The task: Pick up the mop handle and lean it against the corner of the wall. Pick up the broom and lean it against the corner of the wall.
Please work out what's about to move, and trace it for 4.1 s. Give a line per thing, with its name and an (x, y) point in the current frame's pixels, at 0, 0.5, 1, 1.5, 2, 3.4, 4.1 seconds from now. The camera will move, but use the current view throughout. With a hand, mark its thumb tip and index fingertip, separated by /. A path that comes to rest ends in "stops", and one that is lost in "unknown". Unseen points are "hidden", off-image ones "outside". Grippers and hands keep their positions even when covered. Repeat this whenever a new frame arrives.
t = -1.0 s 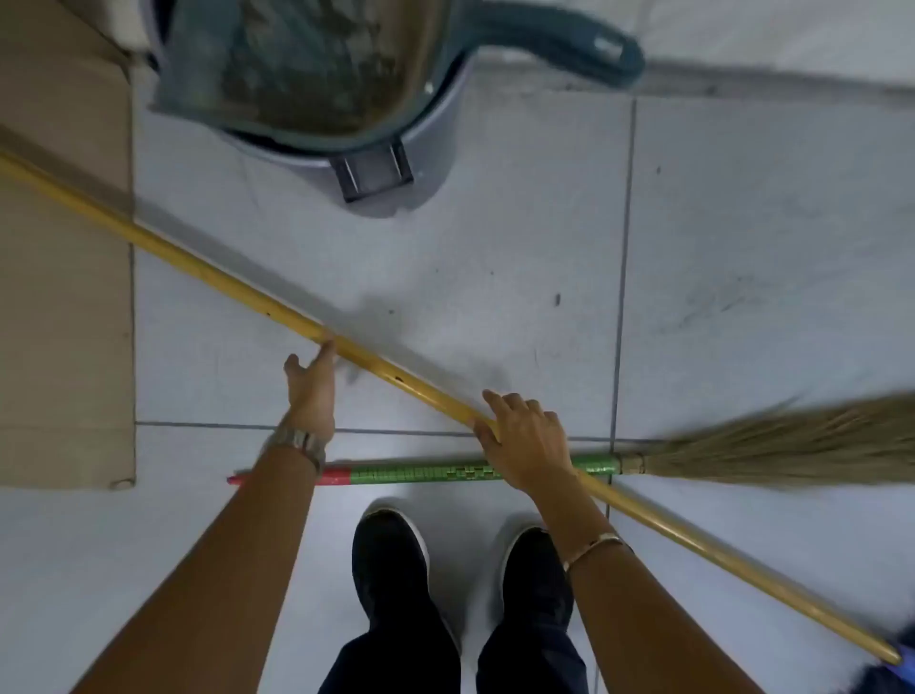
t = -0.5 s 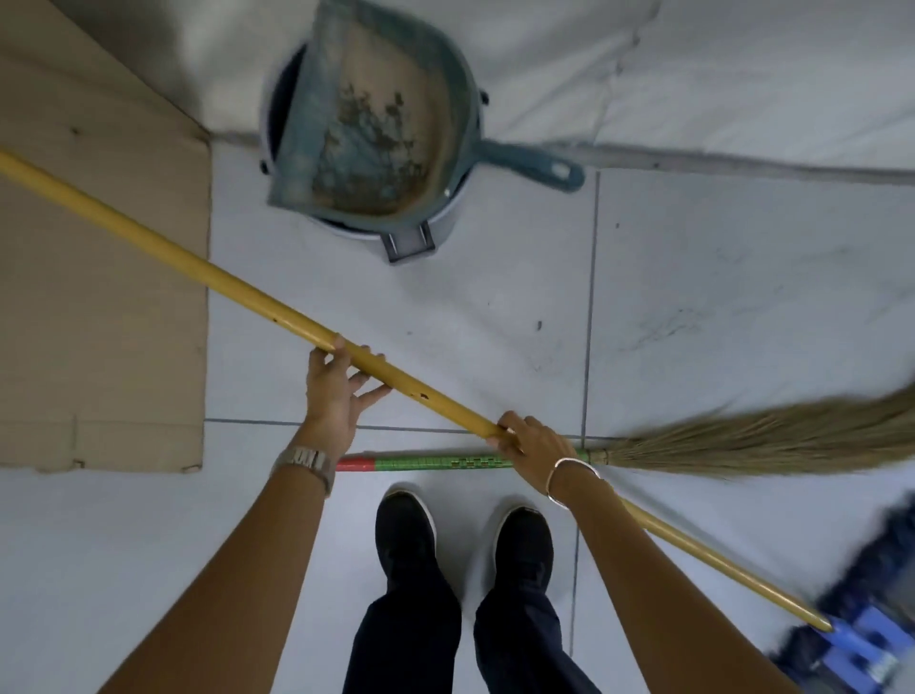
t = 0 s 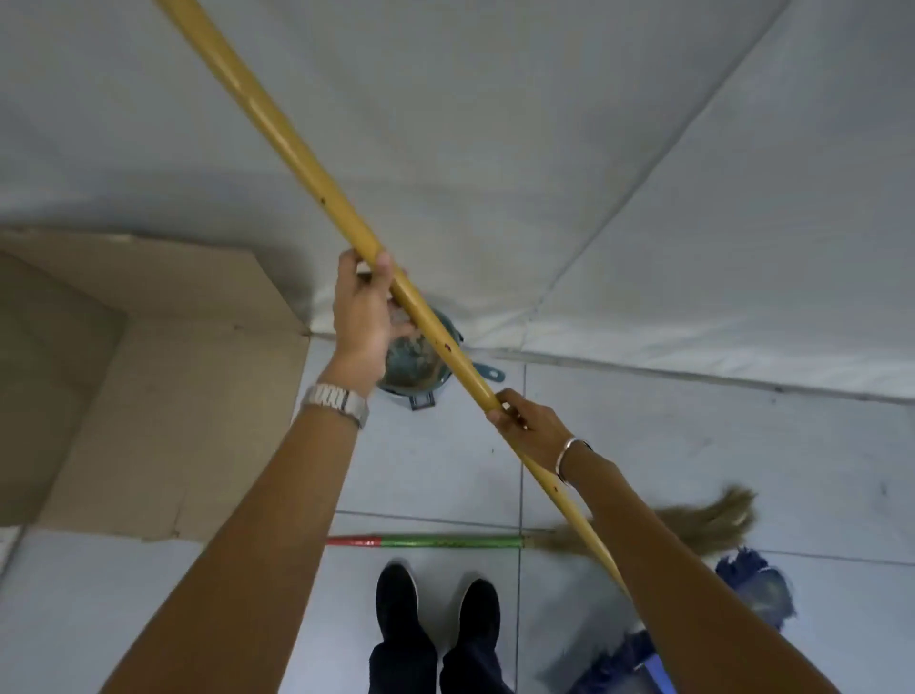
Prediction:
blue flat mop with yellow handle: (448, 348) hidden hidden outside outside outside outside
right hand: (490, 413)/(490, 413) (375, 258)/(406, 267) outside outside outside outside (522, 418)/(542, 398)

